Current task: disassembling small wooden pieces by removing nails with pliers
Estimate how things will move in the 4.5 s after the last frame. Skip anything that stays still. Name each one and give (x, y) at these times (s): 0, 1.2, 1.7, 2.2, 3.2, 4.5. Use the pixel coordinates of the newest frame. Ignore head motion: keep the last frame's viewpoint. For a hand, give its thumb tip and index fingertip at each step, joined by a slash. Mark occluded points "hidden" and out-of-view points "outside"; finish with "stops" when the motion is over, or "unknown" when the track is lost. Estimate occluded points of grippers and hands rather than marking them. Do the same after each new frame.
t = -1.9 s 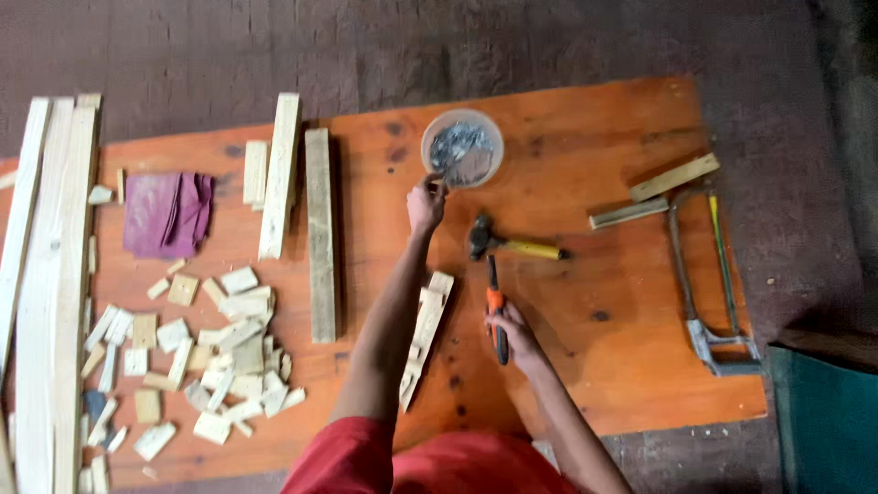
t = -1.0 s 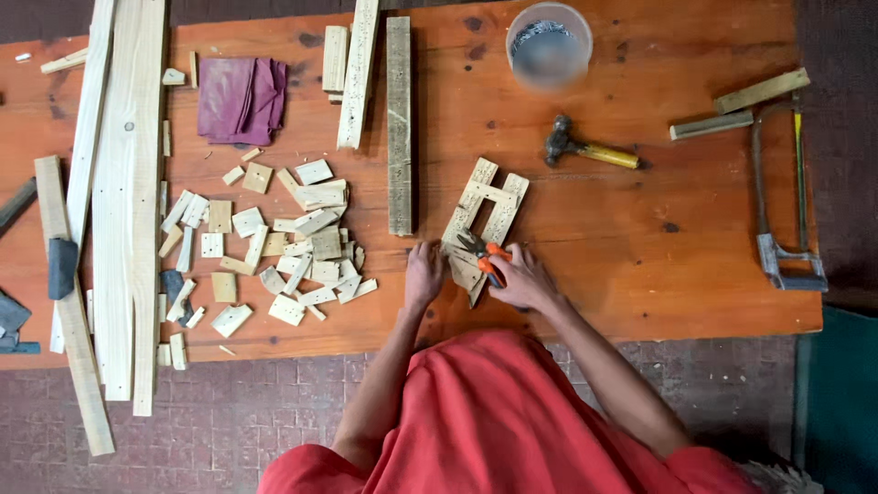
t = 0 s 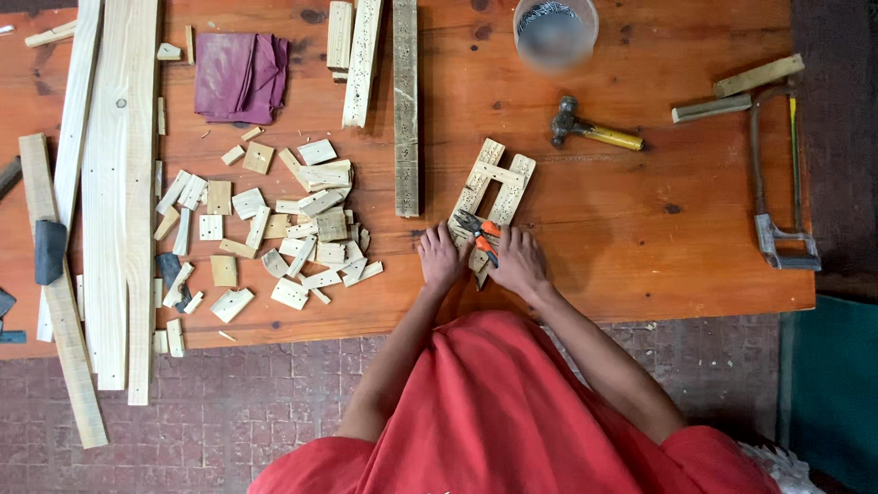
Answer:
left hand: (476, 238)/(444, 223) (458, 220)/(447, 228) (461, 219)/(445, 224) (454, 221)/(444, 223) (482, 248)/(448, 221) (462, 200)/(472, 210)
right hand: (492, 265)/(503, 228) (512, 249)/(507, 239) (501, 242)/(507, 233) (498, 235)/(502, 225) (520, 253)/(516, 220) (509, 256)/(518, 229)

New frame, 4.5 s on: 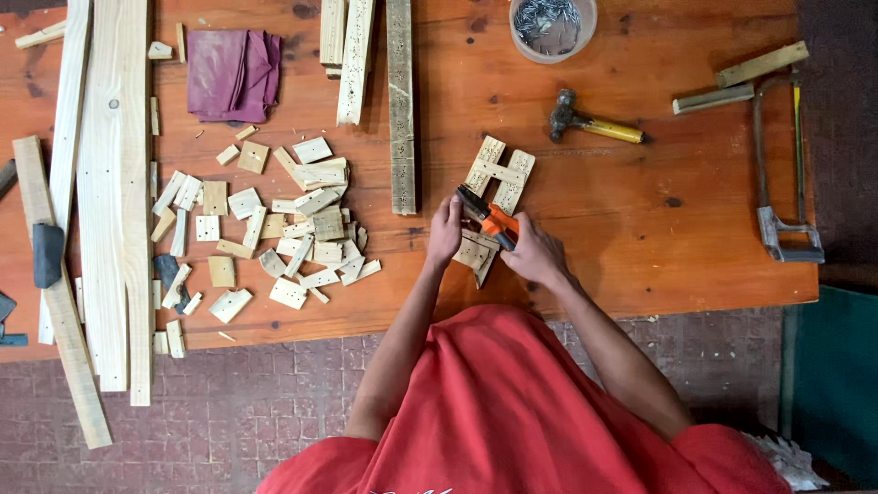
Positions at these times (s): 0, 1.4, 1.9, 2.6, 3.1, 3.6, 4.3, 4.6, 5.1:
orange-handled pliers: (497, 224) (446, 243) (451, 240) (473, 228) (535, 188) (562, 184) (536, 202) (501, 237) (494, 258)
left hand: (457, 198)/(467, 207) (311, 183)/(307, 180) (351, 178)/(341, 169) (453, 201)/(453, 202) (504, 134)/(503, 137) (531, 50)/(530, 52) (463, 149)/(465, 155) (442, 216)/(441, 206) (460, 262)/(446, 228)
right hand: (505, 253)/(514, 226) (448, 281)/(461, 261) (451, 276)/(454, 255) (471, 257)/(472, 243) (529, 212)/(530, 197) (560, 206)/(551, 197) (521, 222)/(534, 205) (493, 271)/(504, 246) (493, 293)/(498, 265)

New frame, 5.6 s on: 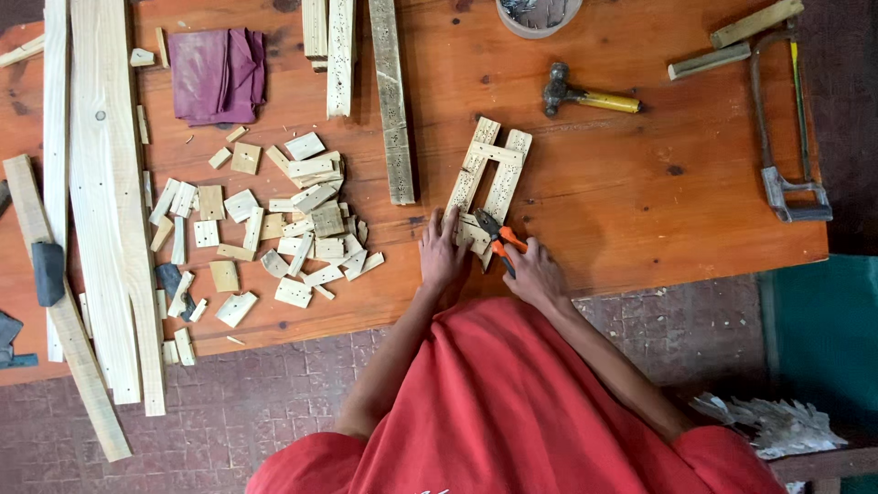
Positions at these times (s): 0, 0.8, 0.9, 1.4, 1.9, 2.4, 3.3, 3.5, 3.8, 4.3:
orange-handled pliers: (502, 240) (503, 235) (503, 236) (503, 237) (503, 240) (502, 242) (505, 238) (503, 238) (505, 236) (517, 213)
left hand: (473, 241)/(456, 205) (473, 238)/(457, 207) (474, 238)/(457, 208) (475, 237)/(458, 206) (474, 239)/(457, 208) (473, 240)/(458, 208) (482, 225)/(476, 212) stops
right hand: (509, 276)/(508, 250) (514, 269)/(512, 249) (516, 267)/(512, 247) (507, 273)/(510, 246) (508, 276)/(510, 254) (505, 279)/(508, 256) (506, 273)/(510, 251) (499, 269)/(505, 249) (512, 273)/(513, 254) (511, 253)/(521, 229)

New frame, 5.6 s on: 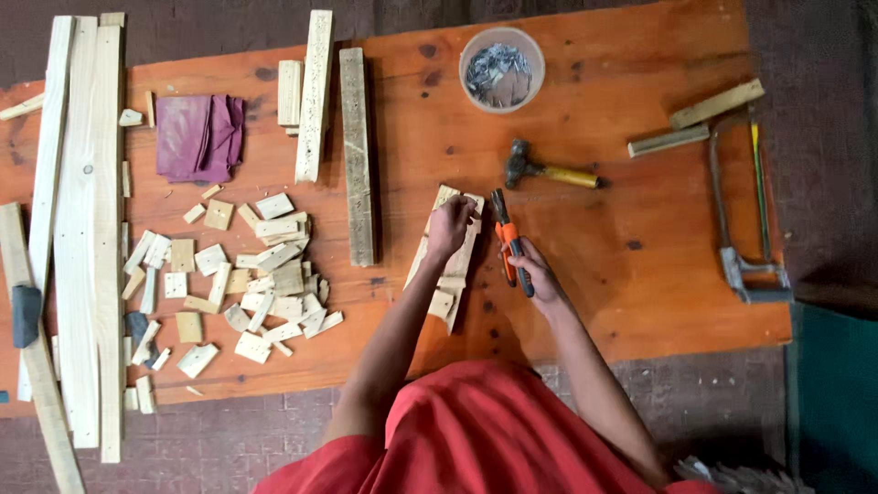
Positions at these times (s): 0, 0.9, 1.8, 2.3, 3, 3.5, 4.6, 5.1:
orange-handled pliers: (508, 235) (518, 222) (454, 292) (439, 301) (434, 301) (432, 301) (431, 289) (498, 246)
small thin wood strip: (427, 285) (427, 285) (427, 285) hidden hidden hidden hidden (407, 290)
left hand: (473, 205)/(475, 207) (480, 104)/(485, 105) (403, 289)/(405, 279) (422, 305)/(404, 286) (432, 299)/(408, 281) (431, 299)/(407, 283) (406, 257)/(419, 275) (395, 274)/(417, 302)
right hand: (508, 258)/(504, 247) (517, 242)/(511, 229) (451, 328)/(458, 304) (442, 339)/(445, 312) (435, 338)/(437, 313) (432, 337)/(437, 313) (428, 315)/(432, 302) (484, 278)/(493, 265)

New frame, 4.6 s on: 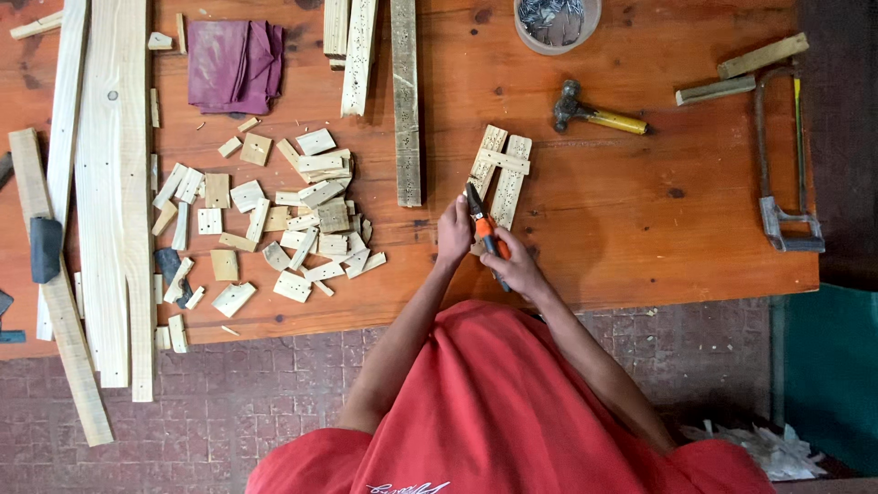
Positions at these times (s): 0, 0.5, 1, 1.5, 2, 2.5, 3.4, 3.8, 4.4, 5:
orange-handled pliers: (484, 229) (568, 179) (496, 229) (461, 235) (457, 241) (455, 230) (540, 184) (566, 159) (569, 169) (531, 216)
small thin wood strip: hidden (462, 229) (430, 237) (345, 174) hidden hidden hidden hidden hidden hidden
left hand: (460, 196)/(471, 216) (453, 210)/(473, 240) (436, 228)/(433, 228) (341, 180)/(339, 171) (331, 165)/(335, 161) (422, 201)/(424, 195) (514, 149)/(508, 150) (528, 86)/(528, 87) (534, 58)/(532, 47) (467, 202)/(470, 202)
right hand: (481, 254)/(485, 242) (552, 210)/(559, 199) (493, 253)/(495, 244) (456, 263)/(460, 256) (448, 267)/(454, 261) (448, 259)/(452, 249) (538, 204)/(533, 202) (564, 176)/(558, 176) (571, 185)/(566, 185) (530, 236)/(531, 232)

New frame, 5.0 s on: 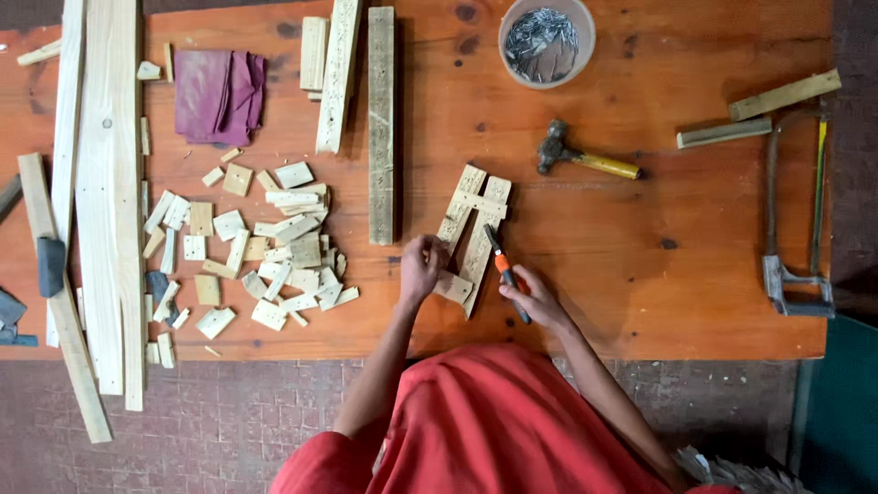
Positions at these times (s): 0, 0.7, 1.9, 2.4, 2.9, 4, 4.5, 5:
orange-handled pliers: (502, 263) (479, 309) (477, 304) (483, 307) (477, 298) (523, 223) (546, 183) (556, 199)
left hand: (437, 245)/(441, 245) (443, 288)/(418, 258) (459, 286)/(424, 257) (463, 283)/(429, 255) (450, 284)/(442, 261) (487, 185)/(487, 183) (508, 93)/(503, 93) (520, 75)/(521, 68)
right hand: (498, 285)/(502, 279) (473, 347)/(483, 322) (471, 333)/(493, 313) (477, 335)/(501, 310) (466, 328)/(484, 309) (511, 241)/(515, 225) (534, 196)/(538, 177) (548, 208)/(549, 193)

